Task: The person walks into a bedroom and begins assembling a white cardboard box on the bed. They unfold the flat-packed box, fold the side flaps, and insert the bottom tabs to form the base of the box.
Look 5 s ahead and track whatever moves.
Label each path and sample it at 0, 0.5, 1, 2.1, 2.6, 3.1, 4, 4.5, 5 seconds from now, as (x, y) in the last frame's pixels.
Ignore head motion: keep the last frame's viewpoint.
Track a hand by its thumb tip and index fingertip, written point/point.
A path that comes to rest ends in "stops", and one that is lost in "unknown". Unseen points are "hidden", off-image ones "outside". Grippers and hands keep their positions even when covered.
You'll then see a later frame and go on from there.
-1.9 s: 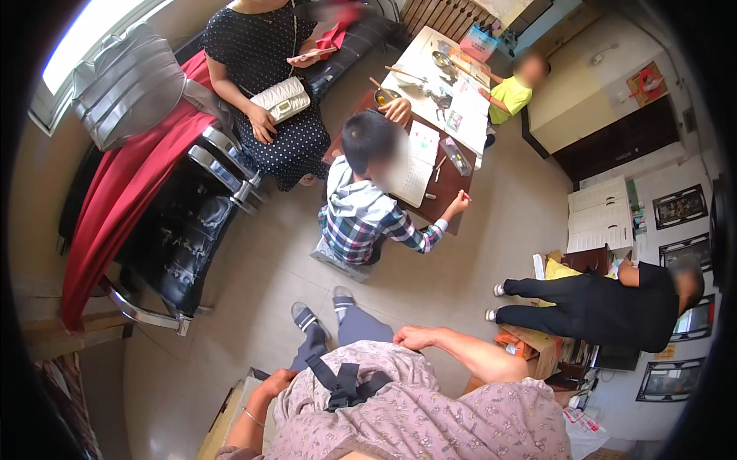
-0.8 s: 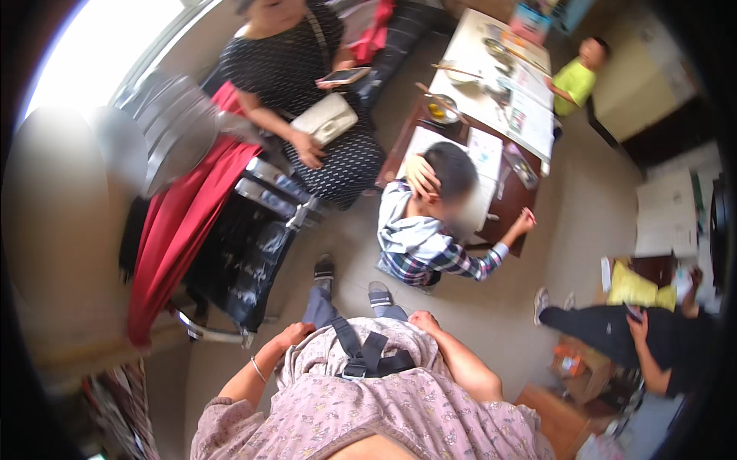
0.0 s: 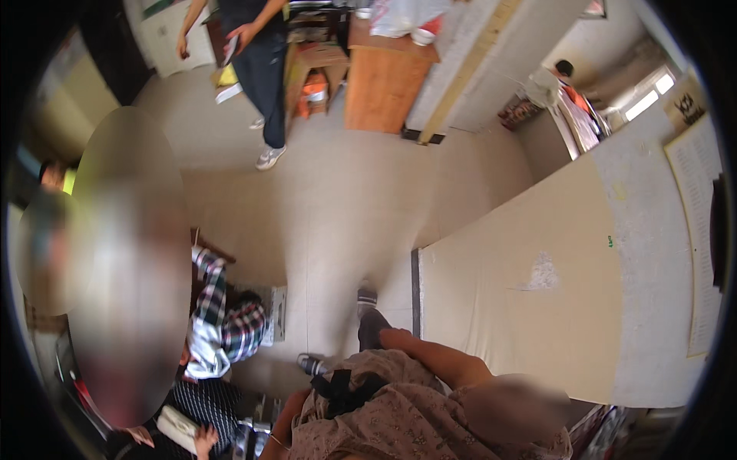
left hand: (315, 398)/(316, 393) (353, 292)/(349, 289) (385, 176)/(384, 177) (497, 127)/(495, 129) (500, 126)/(497, 129) (477, 129)/(476, 131) (436, 211)/(432, 215) (418, 313)/(415, 312) (455, 399)/(453, 403)
right hand: (383, 341)/(384, 341) (416, 303)/(416, 306) (424, 215)/(421, 220) (498, 168)/(495, 174) (482, 141)/(477, 145) (434, 137)/(430, 140) (377, 220)/(372, 221) (350, 332)/(347, 331) (382, 399)/(378, 397)

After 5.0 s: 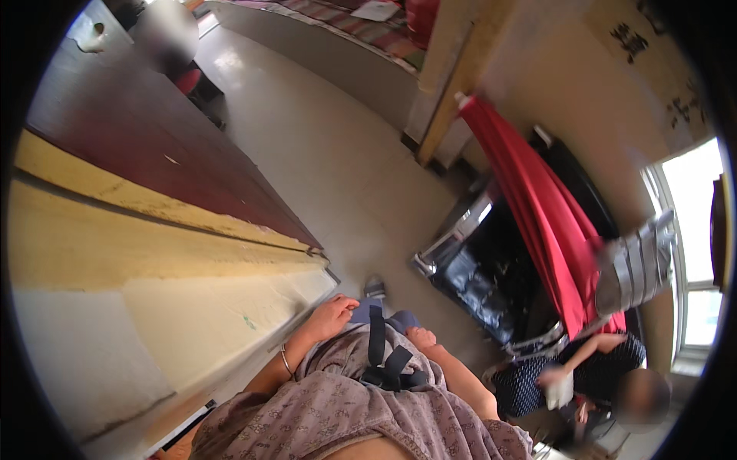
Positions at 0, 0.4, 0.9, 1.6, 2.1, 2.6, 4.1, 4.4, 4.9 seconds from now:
striped woven bed cloth: (346, 23) (346, 23) (346, 23) (346, 23) (346, 23) (346, 23) (282, 45) (279, 43) (285, 47)
left hand: (352, 315)/(357, 307) (323, 292)/(319, 275) (338, 215)/(329, 207) (266, 104)/(267, 108) (245, 44)/(246, 43) (255, 10)/(258, 8) (262, 8)/(264, 8) (266, 2)/(268, 1) (268, 4)/(271, 2)
right hand: (405, 336)/(406, 334) (381, 266)/(382, 265) (396, 177)/(399, 179) (331, 87)/(335, 90) (306, 31)/(309, 29) (289, 17)/(293, 14) (297, 21)/(296, 22) (293, 19)/(294, 20) (322, 21)/(330, 21)

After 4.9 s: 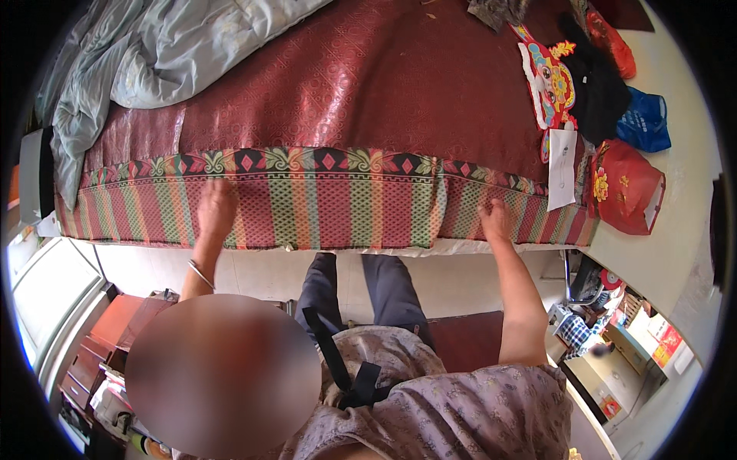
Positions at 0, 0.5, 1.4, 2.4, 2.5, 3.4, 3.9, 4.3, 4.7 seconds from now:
striped woven bed cloth: (340, 207) (359, 210) (366, 207) (386, 217) (387, 215) (367, 223) (364, 227) (342, 240) (349, 221)
left hand: (232, 198)/(228, 186) (375, 201)/(377, 187) (360, 214)/(363, 184) (478, 209)/(481, 195) (474, 210)/(479, 196) (468, 211)/(471, 193) (473, 213)/(473, 194) (482, 210)/(483, 193) (482, 210)/(478, 194)
right hand: (481, 207)/(494, 201) (488, 208)/(495, 210) (534, 228)/(537, 233) (561, 223)/(564, 225) (566, 225)/(569, 228) (588, 223)/(590, 219) (599, 234)/(601, 227) (594, 242)/(596, 234) (555, 193)/(560, 177)

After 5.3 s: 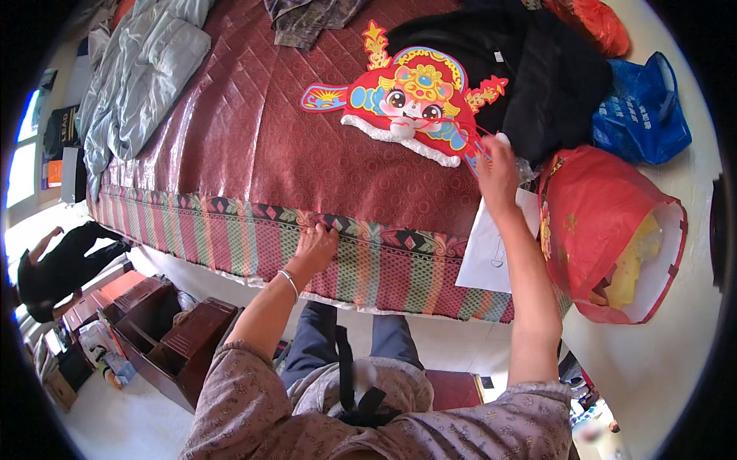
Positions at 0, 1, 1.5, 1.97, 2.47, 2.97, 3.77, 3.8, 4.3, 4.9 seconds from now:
colorful festive cartoon decoration: (412, 101) (524, 156) (524, 150) stops
black garment: (524, 75) (524, 75) (524, 75) (524, 75) (524, 75) (524, 75) (524, 75) (524, 75) (487, 44) (475, 56)
left hand: (328, 244)/(328, 235) (332, 247)/(331, 230) (332, 251)/(334, 235) (204, 151)/(199, 129) (204, 137)/(198, 115) (215, 118)/(209, 99) stops
right hand: (476, 157)/(486, 140) (510, 232)/(524, 214) (457, 276)/(468, 256) (353, 255)/(353, 224) (352, 217)/(348, 206) (355, 221)/(358, 214) (331, 83)/(334, 63) (358, 84)/(360, 60) (439, 114)/(455, 102) (374, 126)/(394, 110)

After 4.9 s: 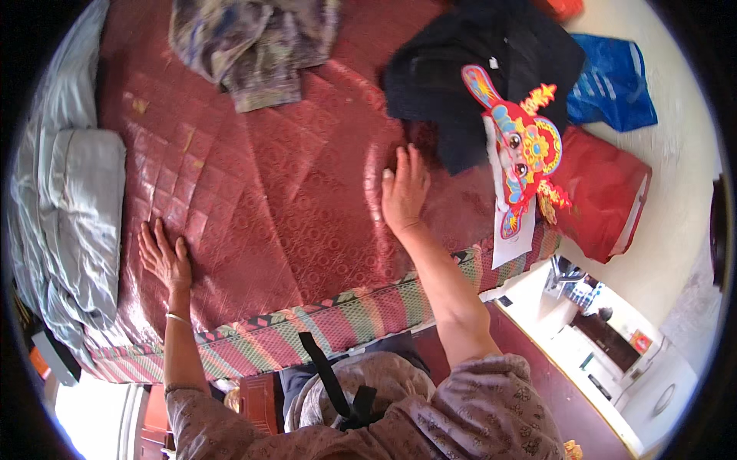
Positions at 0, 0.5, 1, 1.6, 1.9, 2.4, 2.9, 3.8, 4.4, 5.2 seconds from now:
camouflage-patterned garment: (253, 44) (253, 44) (253, 44) (253, 44) (253, 44) (300, 162) (383, 278) (583, 81) (583, 81) hidden
left hand: (177, 236)/(156, 220) (335, 193)/(340, 158) (333, 199)/(327, 163) (341, 200)/(343, 166) (343, 200)/(342, 165) (323, 201)/(317, 172) (349, 308)/(371, 308) (301, 409)/(296, 399) (236, 427)/(232, 418) (135, 417)/(134, 410)
right hand: (387, 172)/(403, 148) (497, 204)/(511, 188) (298, 138)/(298, 105) (472, 113)/(474, 96) (309, 78)/(295, 42) (377, 311)/(374, 296) (390, 310)/(376, 295) (429, 321)/(427, 310) (288, 361)/(271, 349) (149, 367)/(140, 354)

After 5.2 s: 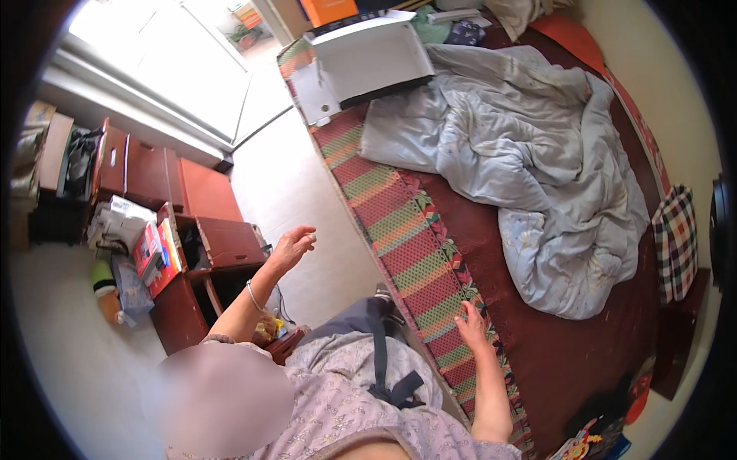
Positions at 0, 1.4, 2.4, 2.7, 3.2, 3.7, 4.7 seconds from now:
white cardboard box with black exterior: (366, 63) (351, 54) (319, 102) (318, 106) (307, 99) (359, 114) (376, 139)
left hand: (312, 236)/(314, 231) (303, 71)/(312, 57) (270, 122)/(289, 110) (261, 128)/(275, 118) (244, 120)/(253, 114) (339, 95)/(340, 92) (407, 135)/(418, 129)
right hand: (458, 317)/(464, 302) (367, 126)/(370, 111) (369, 119)/(371, 112) (392, 114)/(402, 109) (385, 110)/(391, 108) (353, 247)/(355, 246) (421, 154)/(424, 154)

